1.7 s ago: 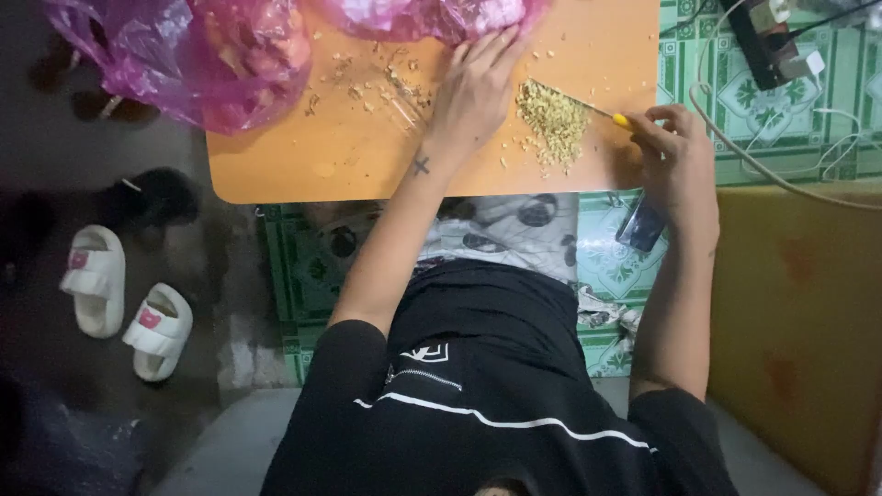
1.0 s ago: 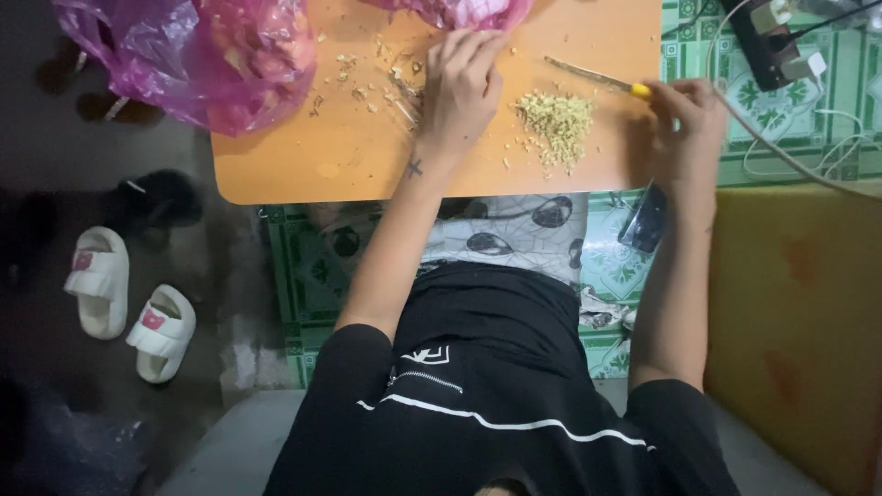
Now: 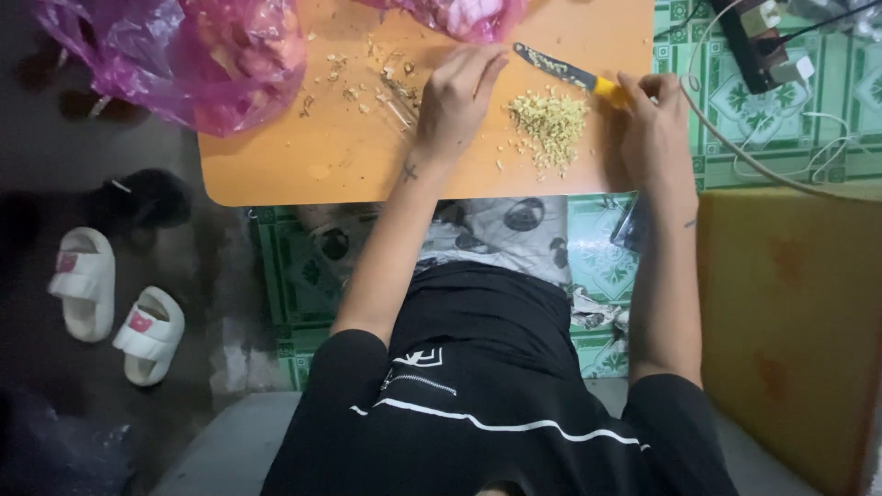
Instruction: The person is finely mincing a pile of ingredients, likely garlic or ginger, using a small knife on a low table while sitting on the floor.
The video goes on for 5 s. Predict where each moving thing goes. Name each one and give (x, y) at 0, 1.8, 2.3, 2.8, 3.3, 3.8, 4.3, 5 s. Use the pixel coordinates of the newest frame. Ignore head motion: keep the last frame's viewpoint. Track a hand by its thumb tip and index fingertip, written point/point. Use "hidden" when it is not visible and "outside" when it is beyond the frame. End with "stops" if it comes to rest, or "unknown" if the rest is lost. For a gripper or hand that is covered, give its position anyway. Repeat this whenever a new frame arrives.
small knife with yellow handle: (590, 81) (643, 71) (643, 71) (643, 71) (616, 94) (613, 131) (649, 169) (616, 187)
left hand: (504, 59)/(505, 46) (437, 117)/(464, 118) (437, 138)/(461, 140) (429, 151)/(447, 140) (439, 150)/(453, 136) (544, 166)/(606, 127) (498, 155)/(539, 103) (532, 163)/(591, 134)

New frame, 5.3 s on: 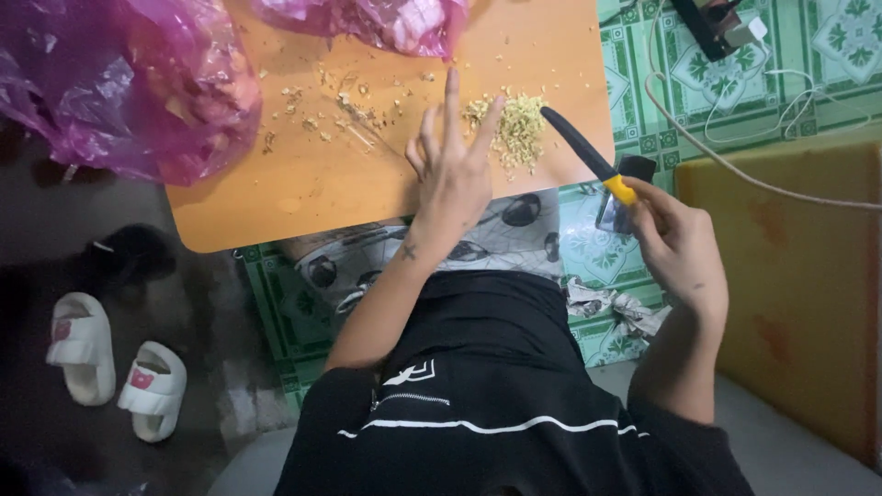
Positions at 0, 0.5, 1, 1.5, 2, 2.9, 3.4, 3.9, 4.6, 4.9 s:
small knife with yellow handle: (604, 171) (540, 177) (534, 181) (514, 206) (504, 202) (539, 189) (531, 188) stops
left hand: (474, 159)/(502, 99) (443, 154)/(468, 125) (437, 178)/(479, 132) (431, 175)/(448, 128) (444, 175)/(462, 160) (444, 170)/(462, 160) (441, 168)/(456, 158) stops
right hand: (636, 211)/(625, 184) (565, 210)/(558, 186) (551, 218)/(551, 189) (542, 230)/(530, 201) (534, 222)/(517, 200) (553, 213)/(540, 186) (549, 211)/(536, 186) stops

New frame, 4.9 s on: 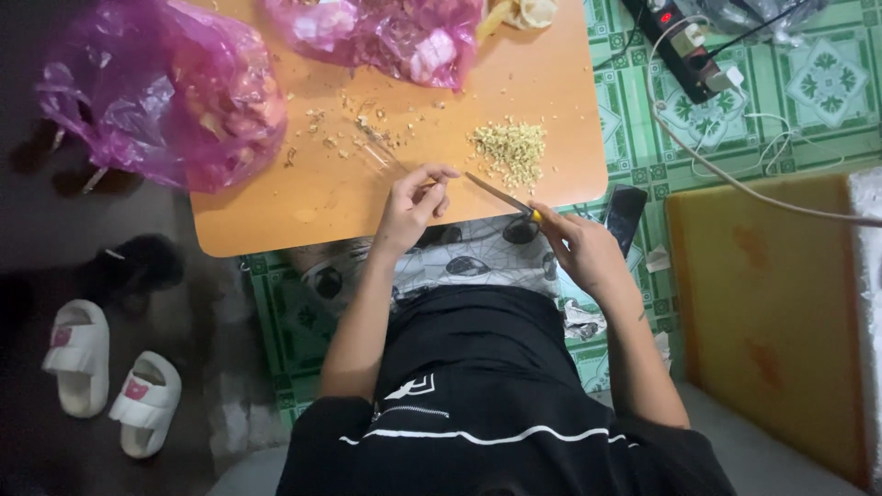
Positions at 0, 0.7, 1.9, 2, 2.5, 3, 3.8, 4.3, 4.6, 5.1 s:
small knife with yellow handle: (525, 208) (526, 189) (509, 179) (495, 192) (548, 149) (567, 129) (571, 154) (547, 203) (552, 195) (552, 191)
left hand: (441, 189)/(456, 179) (442, 191)/(455, 177) (423, 177)/(431, 164) (424, 177)/(433, 164) (428, 174)/(437, 161) (437, 182)/(447, 170) (440, 174)/(451, 166) (489, 212)/(503, 180) (498, 220)/(503, 177) (498, 220)/(505, 178)
right hand: (544, 231)/(533, 206) (550, 223)/(533, 195) (510, 229)/(512, 178) (501, 237)/(501, 186) (567, 184)/(558, 153) (600, 130)/(586, 120) (598, 178)/(586, 159) (574, 214)/(567, 201) (577, 201)/(567, 196) (590, 192)/(566, 188)

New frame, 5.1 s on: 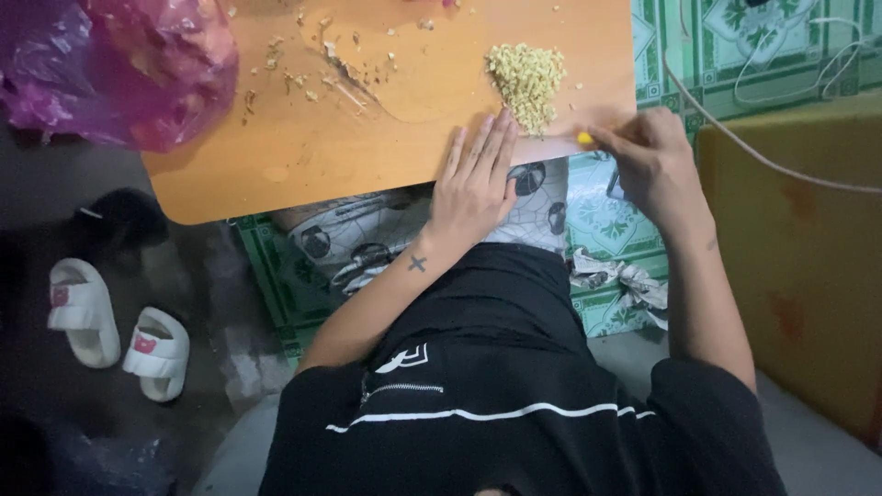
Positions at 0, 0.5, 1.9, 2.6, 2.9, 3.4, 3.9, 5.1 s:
small knife with yellow handle: (573, 136) (573, 141) (566, 128) (570, 111) (572, 104) (583, 93) (580, 93) (574, 126)
left hand: (511, 171)/(519, 122) (510, 161)/(514, 121) (496, 130)/(493, 140) (504, 127)/(502, 137) (501, 127)/(500, 133) (509, 122)/(507, 118) (508, 118)/(503, 122) (499, 122)/(498, 125)
right hand: (618, 136)/(590, 132) (612, 147)/(593, 137) (612, 119)/(590, 125) (620, 108)/(600, 110) (622, 101)/(592, 102) (616, 81)/(606, 81) (612, 80)/(606, 80) (611, 131)/(597, 119)

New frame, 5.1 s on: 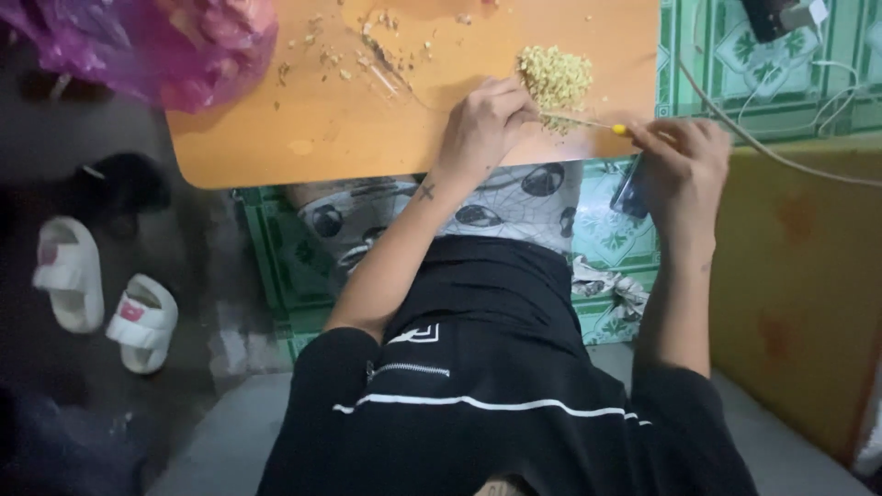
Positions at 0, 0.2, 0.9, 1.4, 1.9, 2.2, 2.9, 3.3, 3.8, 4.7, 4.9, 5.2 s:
small knife with yellow handle: (606, 127) (603, 132) (593, 147) (577, 158) (589, 137) (599, 126) (605, 86) (604, 125) (597, 135) (595, 82) (596, 93) (589, 107)
left hand: (532, 114)/(531, 117) (532, 116)/(532, 116) (530, 110)/(530, 114) (521, 107)/(523, 110) (515, 123)/(517, 121) (512, 116)/(512, 112) (506, 108)/(507, 100) (520, 127)/(523, 123) (527, 136)/(525, 143) (510, 86)/(516, 90) stops
right hand: (640, 136)/(630, 122) (639, 139)/(628, 125) (622, 163)/(614, 149) (608, 185)/(593, 163) (619, 141)/(608, 136) (601, 175)/(599, 171) (580, 155)/(573, 140) (609, 121)/(621, 98) (621, 127)/(602, 122) (616, 82)/(603, 74) (615, 90)/(602, 88) (613, 100)/(610, 97)

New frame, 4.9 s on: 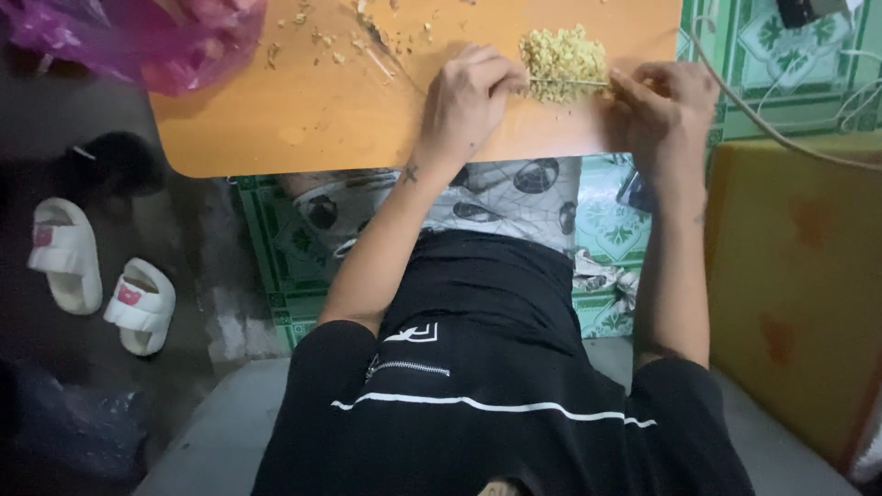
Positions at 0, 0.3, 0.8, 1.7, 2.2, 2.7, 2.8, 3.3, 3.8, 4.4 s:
small knife with yellow handle: (606, 85) (599, 100) (599, 100) (597, 105) (592, 127) (600, 99) (600, 94) (590, 104) (587, 99) (598, 52)
left hand: (514, 77)/(520, 84) (512, 78)/(518, 83) (514, 78)/(517, 80) (519, 87)/(522, 88) (519, 88)/(523, 89) (515, 86)/(520, 81) (514, 79)/(520, 78) (511, 74)/(517, 75) (513, 77)/(515, 78) (510, 59)/(514, 70)
right hand: (627, 82)/(613, 80) (624, 93)/(621, 89) (615, 103)/(610, 103) (616, 109)/(611, 105) (608, 126)/(605, 123) (616, 103)/(608, 101) (617, 101)/(609, 92) (616, 107)/(607, 95) (607, 110)/(602, 104) (625, 56)/(624, 46)

